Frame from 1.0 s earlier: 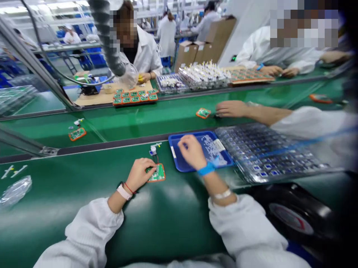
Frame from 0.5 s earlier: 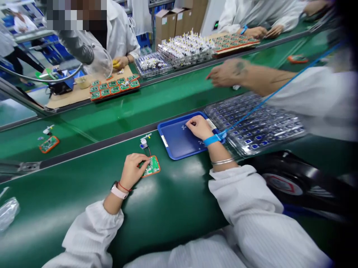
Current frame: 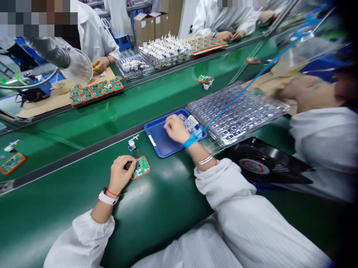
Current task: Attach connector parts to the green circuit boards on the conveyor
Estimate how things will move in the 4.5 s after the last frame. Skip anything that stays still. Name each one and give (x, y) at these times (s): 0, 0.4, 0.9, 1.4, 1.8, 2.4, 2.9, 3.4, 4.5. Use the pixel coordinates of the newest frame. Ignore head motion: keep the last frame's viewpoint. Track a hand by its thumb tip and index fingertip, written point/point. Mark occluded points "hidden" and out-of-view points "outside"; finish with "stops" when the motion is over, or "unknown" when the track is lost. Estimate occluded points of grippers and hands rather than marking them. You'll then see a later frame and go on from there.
green circuit board with orange rim: (140, 167) (138, 173) (142, 175) (144, 172) (143, 173) (135, 172) (99, 117) (91, 130) outside
green circuit board with orange rim: (206, 80) (206, 80) (206, 80) (206, 80) (206, 80) (206, 80) (206, 80) (206, 80) (145, 98)
left hand: (135, 161)/(135, 163) (133, 162)/(134, 161) (138, 165)/(135, 164) (138, 165)/(137, 166) (139, 162)/(139, 166) (141, 175)/(137, 159) (109, 123)/(102, 117) (99, 134)/(95, 127) (151, 113)/(141, 109)
right hand: (164, 128)/(163, 131) (135, 160)/(136, 163) (138, 163)/(139, 165) (140, 161)/(141, 165) (142, 160)/(142, 164) (167, 121)/(167, 125) (169, 125)/(168, 126) (169, 125)/(168, 127) (170, 125)/(169, 128)

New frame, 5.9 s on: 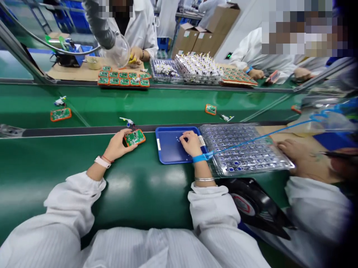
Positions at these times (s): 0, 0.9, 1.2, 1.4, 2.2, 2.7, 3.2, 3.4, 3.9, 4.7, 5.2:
green circuit board with orange rim: (135, 138) (119, 163) (114, 166) (114, 168) (117, 163) (120, 162) (114, 165) (116, 164) (123, 162) (120, 115) (110, 114)
left hand: (136, 145)/(132, 131) (136, 159)/(137, 150) (137, 154)/(138, 154) (138, 155)/(139, 156) (136, 154)/(137, 151) (137, 154)/(138, 152) (138, 154)/(139, 155) (138, 154)/(139, 156) (139, 167)/(141, 151) (126, 120)/(120, 108) (117, 118)/(116, 110)
right hand: (181, 138)/(181, 140) (182, 140)/(182, 143) (154, 148)/(154, 151) (139, 156)/(139, 159) (172, 141)/(171, 143) (181, 142)/(181, 144) (140, 154)/(140, 157) (141, 154)/(141, 157) (160, 143)/(159, 146) (179, 138)/(178, 141) (179, 137)/(177, 139)

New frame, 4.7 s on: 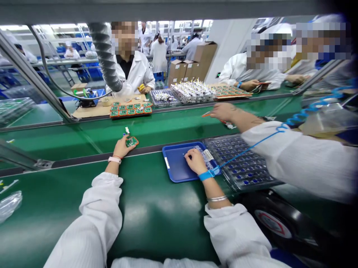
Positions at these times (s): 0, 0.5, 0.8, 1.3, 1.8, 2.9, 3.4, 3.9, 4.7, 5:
green circuit board with orange rim: (131, 141) (123, 142) (113, 143) (64, 150) stops
green circuit board with orange rim: (227, 116) (227, 116) (227, 116) (227, 116) (227, 116) (227, 116) (227, 116) (227, 116) (186, 126) (170, 128)
left hand: (135, 144)/(130, 135) (127, 143)/(126, 137) (130, 143)/(128, 138) (130, 143)/(129, 139) (131, 144)/(130, 140) (134, 143)/(134, 142) (153, 146)/(151, 142) (153, 145)/(151, 143) (162, 133)/(161, 130) (148, 129)/(145, 127)

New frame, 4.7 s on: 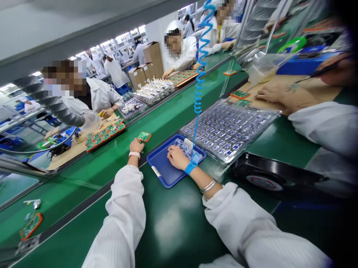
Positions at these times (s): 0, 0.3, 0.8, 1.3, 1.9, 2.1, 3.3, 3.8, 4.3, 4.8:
green circuit board with orange rim: (144, 137) (129, 147) (113, 169) (98, 230) (103, 227) (100, 227) (95, 236) (101, 235) (110, 228) (109, 212)
left hand: (142, 145)/(141, 143) (128, 148)/(124, 147) (130, 165)/(122, 159) (142, 203)/(138, 191) (137, 193)/(139, 195) (138, 195)/(136, 192) (136, 198)/(135, 193) (135, 197)/(138, 199) (135, 198)/(137, 200) (130, 199)/(124, 183)
right hand: (169, 156)/(168, 159) (169, 156)/(168, 159) (167, 156)/(167, 159) (141, 192)/(142, 194) (141, 190)/(142, 194) (142, 186)/(143, 190) (162, 161)/(164, 164) (139, 196)/(141, 198) (140, 196)/(141, 200) (178, 146)/(179, 149)

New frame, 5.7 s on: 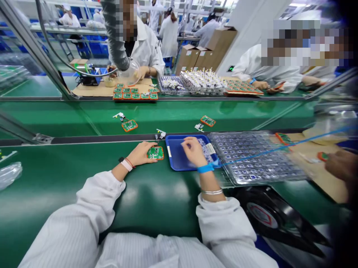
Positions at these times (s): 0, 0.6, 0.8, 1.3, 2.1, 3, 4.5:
green circuit board with orange rim: (156, 153) (148, 167) (148, 168) (148, 167) (150, 164) (150, 166) (110, 125)
green circuit board with orange rim: (208, 121) (208, 121) (208, 121) (208, 121) (208, 121) (208, 121) (144, 121)
left hand: (158, 162)/(158, 145) (150, 160)/(151, 161) (150, 160)/(151, 162) (149, 160)/(149, 162) (153, 173)/(151, 156) (151, 160)/(152, 162) (145, 125)/(139, 128)
right hand: (182, 145)/(181, 148) (152, 159)/(152, 162) (152, 160)/(152, 163) (152, 161)/(152, 164) (201, 150)/(201, 152) (154, 159)/(154, 162) (204, 149)/(202, 150)

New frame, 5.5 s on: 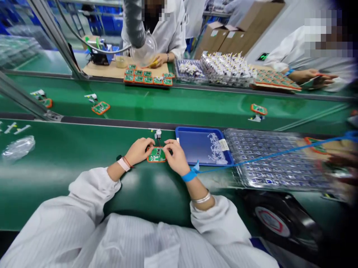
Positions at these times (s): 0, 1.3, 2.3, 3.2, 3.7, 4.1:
green circuit board with orange rim: (157, 155) (157, 155) (157, 157) (158, 156) (152, 104) (136, 105)
left hand: (154, 147)/(155, 146) (158, 149)/(158, 147) (159, 150)/(160, 150) (160, 163)/(162, 147) (150, 108)/(145, 104) (136, 108)/(133, 99)
right hand: (167, 147)/(166, 150) (218, 141)/(215, 143) (161, 149)/(160, 152) (161, 148)/(161, 152) (167, 144)/(165, 143) (164, 145)/(163, 144)

